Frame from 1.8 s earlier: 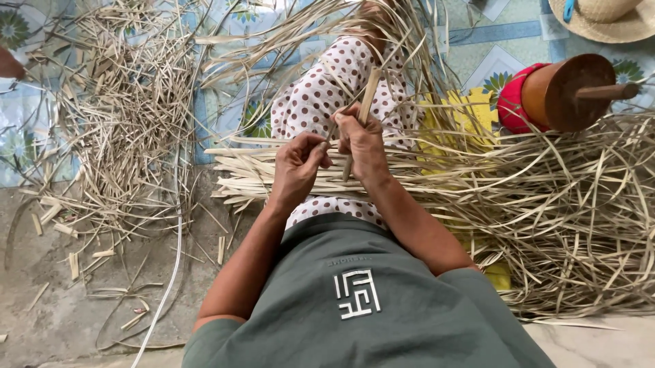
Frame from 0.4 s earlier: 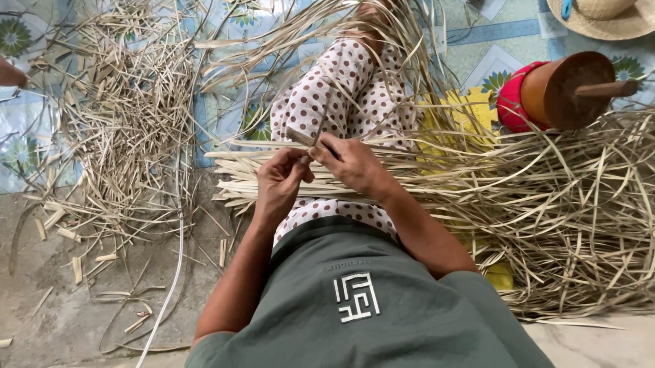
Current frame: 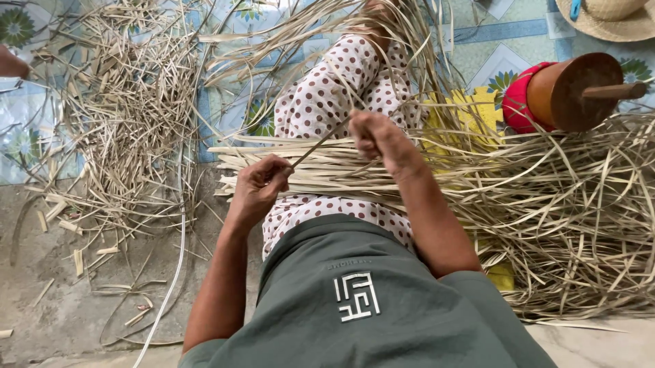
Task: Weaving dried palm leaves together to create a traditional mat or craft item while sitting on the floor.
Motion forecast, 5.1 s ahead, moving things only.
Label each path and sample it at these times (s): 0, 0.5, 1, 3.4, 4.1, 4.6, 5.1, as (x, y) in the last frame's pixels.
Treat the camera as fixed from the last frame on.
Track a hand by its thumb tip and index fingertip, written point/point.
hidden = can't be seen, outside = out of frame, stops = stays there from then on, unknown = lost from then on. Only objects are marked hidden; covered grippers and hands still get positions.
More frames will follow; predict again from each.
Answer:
flat bamboo scraper stick: (360, 128) (411, 104) (318, 136) (530, 71) (423, 104) hidden hidden
small bunch of dried palm strips: (321, 141) (285, 132) (293, 147) (351, 55) (369, 83) (412, 43) (234, 34)
left hand: (291, 172)/(295, 170) (263, 172)/(268, 173) (284, 163)/(288, 163) (296, 37)/(300, 42) (338, 66)/(339, 61) (223, 39)/(217, 51) (230, 56)/(233, 60)
right hand: (353, 116)/(351, 130) (424, 91)/(394, 111) (310, 141)/(292, 129) (506, 111)/(506, 68) (396, 120)/(391, 111) unknown

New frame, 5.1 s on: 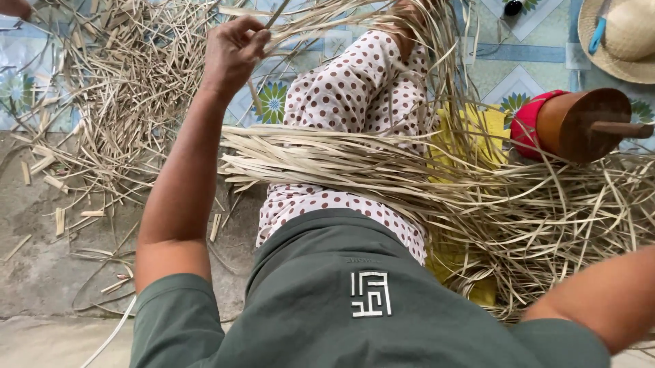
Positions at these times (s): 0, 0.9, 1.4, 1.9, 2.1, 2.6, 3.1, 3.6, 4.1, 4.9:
flat bamboo scraper stick: hidden (361, 121) (610, 91) (533, 118) (502, 129) (387, 121) (467, 68) (414, 138) (385, 142) (415, 92)
small bunch of dried palm strips: (279, 10) (339, 118) (428, 98) (412, 97) (413, 108) (437, 111) (414, 129) (386, 142) (439, 120) (395, 127)
left hand: (267, 33)/(269, 37) (327, 131)/(337, 136) (228, 167)/(238, 174) (375, 121)/(375, 135) (384, 129)/(377, 141) (381, 134)/(377, 145) (378, 181)/(374, 195) (372, 150)/(371, 166) (375, 151)/(378, 151) (384, 153)/(376, 165)
right hand: (602, 154)/(592, 156) (343, 103)/(347, 117) outside/(625, 42) unknown

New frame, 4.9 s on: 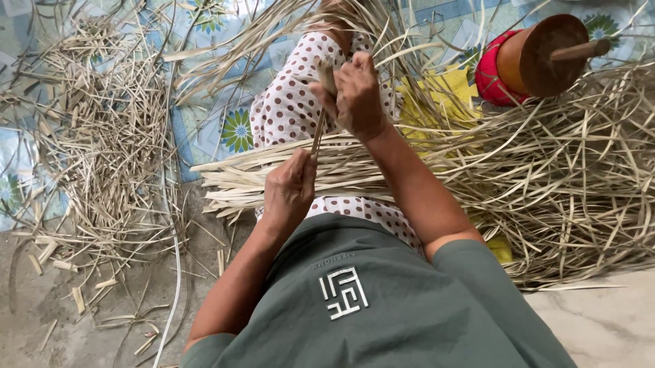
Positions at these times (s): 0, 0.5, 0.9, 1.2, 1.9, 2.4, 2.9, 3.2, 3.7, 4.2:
flat bamboo scraper stick: (332, 88) (403, 37) (365, 91) (329, 142) (323, 116) (413, 54) (313, 151) (349, 95) (429, 39) (304, 174)
small bunch of dried palm strips: (320, 128) (346, 127) (348, 108) (355, 109) (314, 142) (345, 145) (354, 113) (327, 137) (338, 112) (344, 101)
left hand: (316, 157)/(313, 171) (300, 209)/(300, 224) (290, 187)/(292, 177) (308, 158)/(317, 154) (309, 161)/(309, 173) (304, 200)/(303, 214) (310, 168)/(317, 162) (310, 183)/(309, 193) (269, 185)/(270, 199) (295, 175)/(306, 189)
right hand: (316, 80)/(323, 75) (393, 12)/(406, 31) outside/(453, 10) (312, 118)/(318, 148) (305, 110)/(325, 120) (406, 33)/(413, 60) (299, 150)/(320, 160) (331, 84)/(344, 68) (419, 14)/(421, 29) (292, 176)/(303, 161)

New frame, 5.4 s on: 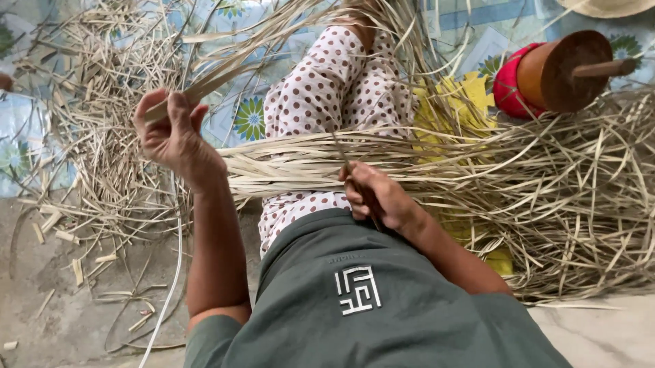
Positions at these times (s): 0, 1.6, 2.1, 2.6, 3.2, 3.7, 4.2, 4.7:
flat bamboo scraper stick: (358, 184) hidden (627, 173) (505, 146) (329, 106) (324, 99) (305, 111) (300, 126)
small bunch of dried palm strips: (241, 56) (436, 109) (312, 99) (315, 110) (306, 102) (335, 117) (342, 127) (332, 129)
left hand: (172, 97)/(161, 95) (260, 92)/(267, 91) (274, 112)/(279, 105) (279, 122)/(275, 128) (282, 104)/(272, 106) (309, 116)/(316, 109) (299, 95)/(301, 96) (259, 89)/(265, 90)

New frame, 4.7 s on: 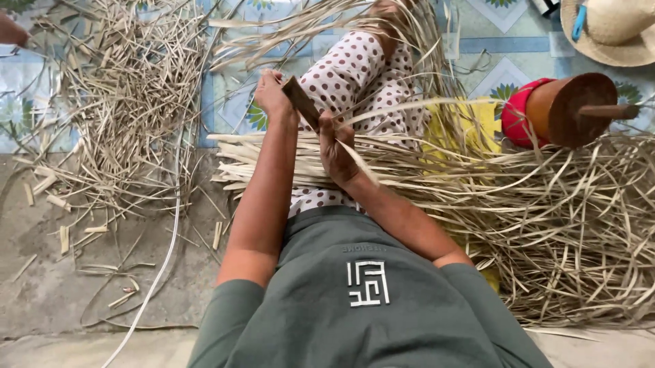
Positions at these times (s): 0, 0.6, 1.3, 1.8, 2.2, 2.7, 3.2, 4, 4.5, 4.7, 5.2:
flat bamboo scraper stick: (315, 118) (357, 102) (328, 110) (342, 108) (349, 109) (361, 118) (344, 87) (326, 98) (339, 105) (344, 109) (366, 118)
small bunch of dried palm strips: (343, 125) (308, 112) (319, 118) (316, 110) (305, 108) (290, 107) (259, 87) (302, 105) (315, 114) (312, 112) (297, 110)
left hand: (271, 75)/(277, 76) (203, 80)/(225, 66) (301, 98)/(310, 101) (272, 74)/(284, 78) (238, 66)/(247, 66) (183, 55)/(194, 52) (113, 57)/(162, 40) (320, 102)/(329, 101) (281, 87)/(295, 92) (271, 82)/(286, 87) (211, 63)/(226, 68)
right hand: (322, 118)/(315, 137) (371, 97)/(345, 127) (336, 115)/(338, 111) (335, 131)/(352, 109) (348, 124)/(338, 120) (372, 124)/(351, 134) (355, 92)/(334, 103) (344, 109)/(337, 106) (324, 131)/(348, 106) (335, 137)/(352, 112) (385, 123)/(354, 147)

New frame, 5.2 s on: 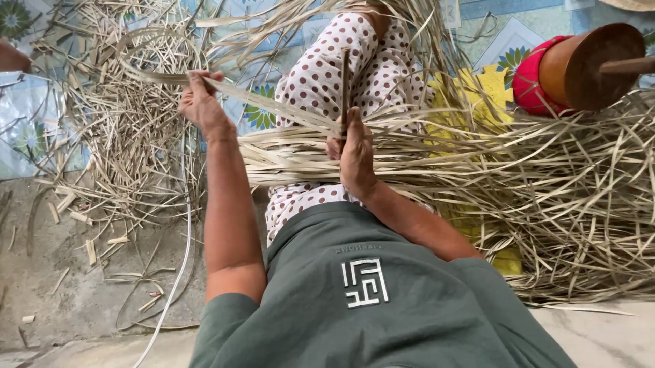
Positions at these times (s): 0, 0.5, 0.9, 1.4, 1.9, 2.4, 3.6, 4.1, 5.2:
flat bamboo scraper stick: (344, 108) (377, 75) (348, 89) (336, 112) (349, 108) (349, 57) (328, 94) (352, 72) (388, 112)
small bunch of dried palm strips: (276, 107) (310, 100) (310, 105) (306, 117) (286, 115) (306, 66) (299, 107) (334, 89) (299, 94)
left hand: (188, 71)/(204, 74) (261, 111)/(301, 100) (305, 100)/(320, 100) (265, 91)/(284, 96) (199, 87)/(219, 90) (215, 76)/(255, 47) (252, 80)/(269, 85) (286, 97)/(306, 83) (189, 87)/(202, 87)
right hand: (364, 110)/(336, 139) (392, 78)/(363, 109) (357, 92)/(327, 100) (350, 119)/(331, 128) (365, 112)/(339, 134) (361, 62)/(337, 80) (343, 99)/(322, 111) (360, 78)/(335, 90) (404, 77)/(384, 104)

